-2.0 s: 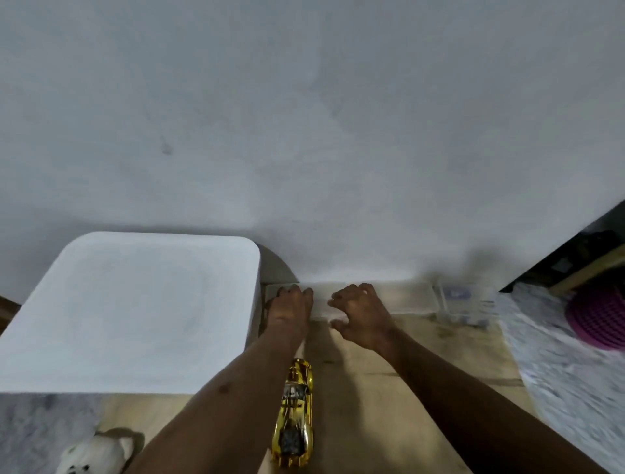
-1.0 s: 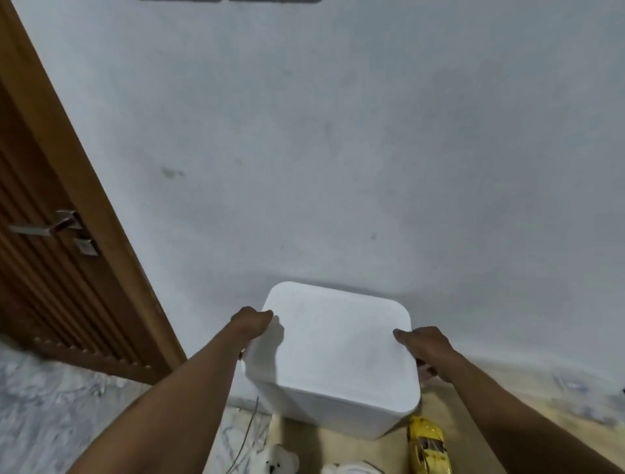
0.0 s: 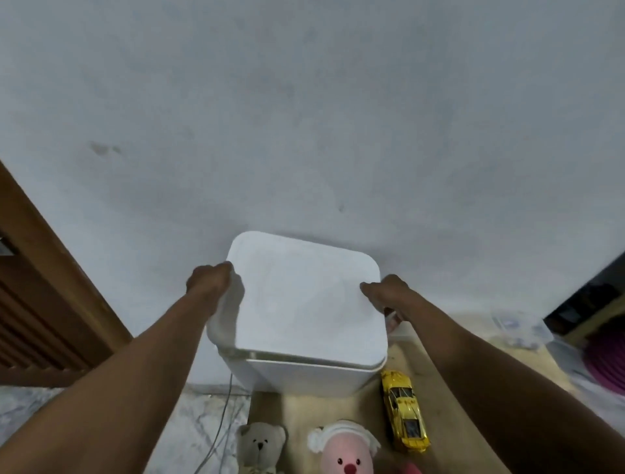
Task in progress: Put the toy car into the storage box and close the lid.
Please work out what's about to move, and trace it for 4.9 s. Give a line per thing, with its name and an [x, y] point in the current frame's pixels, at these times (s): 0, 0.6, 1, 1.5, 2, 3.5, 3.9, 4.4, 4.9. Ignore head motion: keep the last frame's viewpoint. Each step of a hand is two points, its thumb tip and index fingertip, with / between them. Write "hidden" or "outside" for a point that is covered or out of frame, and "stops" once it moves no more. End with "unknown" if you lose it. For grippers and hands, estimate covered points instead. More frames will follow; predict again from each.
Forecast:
white plastic box lid: [301, 300] [514, 352] [533, 423] [528, 413] stops
cream teddy bear: [261, 452] [261, 452] [261, 452] [261, 452] outside [289, 326] [288, 343] [291, 349] [291, 349]
pink plush doll in blue outfit: [346, 455] [346, 455] [346, 455] [346, 455] [346, 455] [324, 328] [333, 347] [334, 344] [336, 341]
bright pink dolphin plush: [412, 469] [412, 469] [412, 469] [412, 469] [412, 469] [412, 469] [412, 469] [412, 469] outside
left hand: [229, 268]/[221, 281] [454, 314]/[435, 320] [486, 398]/[456, 397] [454, 392]/[440, 406] [289, 442]/[267, 420] [297, 308]/[276, 291] [293, 311]/[273, 300] [371, 360]/[368, 367] outside
right hand: [362, 287]/[377, 300] [565, 327]/[581, 348] [573, 396]/[592, 403] [538, 396]/[538, 385] [341, 468]/[364, 423] [310, 322]/[336, 296] [315, 315]/[331, 302] [434, 367]/[432, 372] outside

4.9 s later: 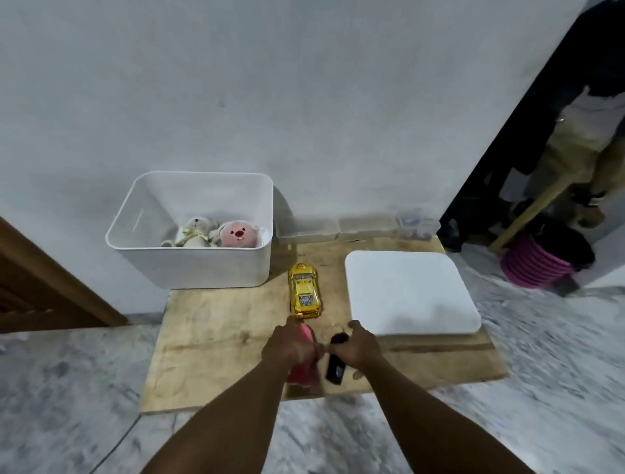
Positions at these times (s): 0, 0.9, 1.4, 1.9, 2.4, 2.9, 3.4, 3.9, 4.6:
white plastic box lid: [410, 291] [410, 291] [410, 291] [410, 291] [410, 291] [409, 293] [425, 270] [334, 203] [204, 213]
bright pink dolphin plush: [304, 357] [159, 205] [191, 231] [202, 230] [202, 230] [202, 230] [202, 230] [202, 230] hidden
black remote controller: [337, 358] [233, 208] [230, 230] [224, 231] [224, 231] [224, 231] [224, 231] [224, 231] hidden
left hand: [321, 341]/[304, 329] [170, 197]/[166, 178] [198, 214]/[189, 207] [224, 184]/[220, 184] [346, 241]/[344, 249] [369, 275]/[346, 280] [362, 253]/[358, 256] [250, 181]/[252, 187] [119, 199]/[125, 203]
right hand: [327, 348]/[346, 327] [214, 204]/[235, 183] [216, 224]/[229, 213] [252, 176]/[251, 178] [424, 256]/[422, 253] [451, 278]/[465, 282] [477, 250]/[488, 260] [397, 183]/[399, 210] [269, 187]/[281, 195]

